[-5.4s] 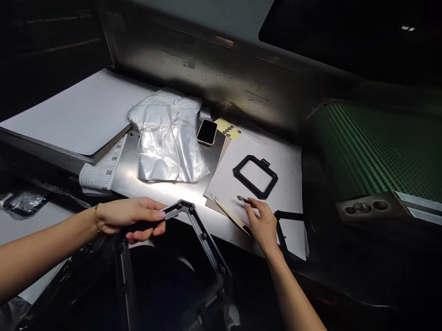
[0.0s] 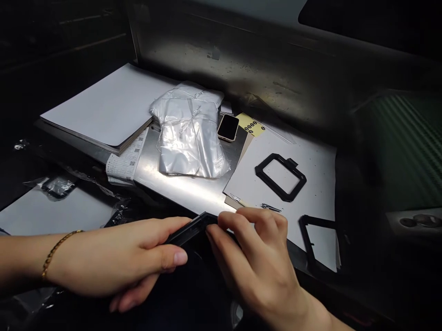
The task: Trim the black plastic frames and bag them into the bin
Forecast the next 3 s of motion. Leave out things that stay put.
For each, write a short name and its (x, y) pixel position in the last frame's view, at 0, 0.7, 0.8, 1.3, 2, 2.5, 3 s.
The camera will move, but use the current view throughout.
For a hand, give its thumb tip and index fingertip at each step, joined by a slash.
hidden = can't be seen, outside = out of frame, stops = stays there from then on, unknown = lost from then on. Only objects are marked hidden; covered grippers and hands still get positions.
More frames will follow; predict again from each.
black plastic frame: (197, 244) (191, 242) (187, 240) (179, 261) (109, 222) (152, 208) (118, 248)
clear plastic bag: (190, 136) (190, 136) (190, 136) (190, 136) (184, 140) (154, 188) (156, 222)
left hand: (185, 249)/(191, 228) (178, 247)/(188, 250) (173, 247)/(182, 259) (152, 261)/(168, 234) (101, 212)/(91, 227) (145, 173)/(144, 185) (109, 216)/(103, 228)
right hand: (221, 231)/(213, 230) (231, 237)/(230, 250) (253, 239)/(254, 257) (205, 263)/(211, 275) (182, 151)/(183, 148) (147, 174)/(151, 181) (185, 186)/(190, 203)

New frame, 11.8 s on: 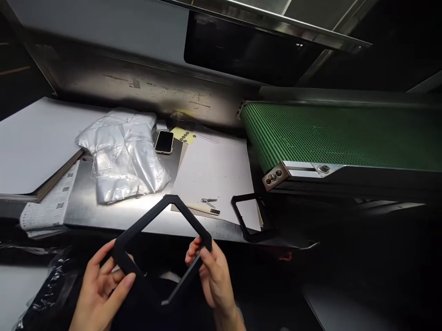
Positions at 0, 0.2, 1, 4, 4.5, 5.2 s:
black plastic frame: (162, 250) (163, 252) (130, 251) (147, 251) (147, 258) (136, 264)
metal nail clipper: (209, 200) (209, 200) (206, 201) hidden hidden (220, 211)
left hand: (138, 269)/(118, 241) (135, 269)/(122, 239) (131, 285)/(132, 283) (143, 313)/(169, 275) (150, 324)/(170, 281) outside/(152, 290)
right hand: (202, 242)/(196, 242) (196, 232)/(199, 245) (202, 204)/(201, 201) unknown

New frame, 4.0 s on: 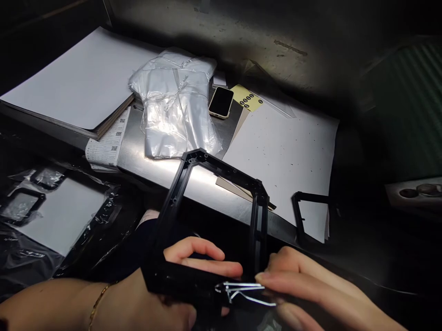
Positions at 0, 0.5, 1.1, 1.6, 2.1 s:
black plastic frame: (211, 230) (208, 236) (198, 240) (184, 241) (170, 233)
metal nail clipper: hidden hidden (287, 205) (253, 187) (209, 207)
left hand: (222, 320)/(238, 269) (224, 328)/(236, 275) outside/(217, 279) (172, 324)/(173, 311) (173, 298)/(177, 300)

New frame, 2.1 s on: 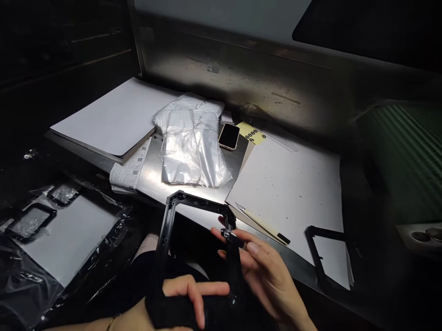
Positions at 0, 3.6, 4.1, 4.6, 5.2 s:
black plastic frame: (195, 262) (176, 231) (148, 211) (114, 224) (168, 242)
metal nail clipper: (233, 239) (244, 191) hidden hidden (251, 193)
clear plastic bag: (192, 147) (192, 147) (192, 147) (184, 154) (172, 256)
left hand: outside (160, 255)/(179, 245) (118, 207)/(133, 213) (102, 221)/(116, 229) (174, 234)/(164, 240)
right hand: (246, 238)/(232, 232) (240, 195)/(239, 191) unknown

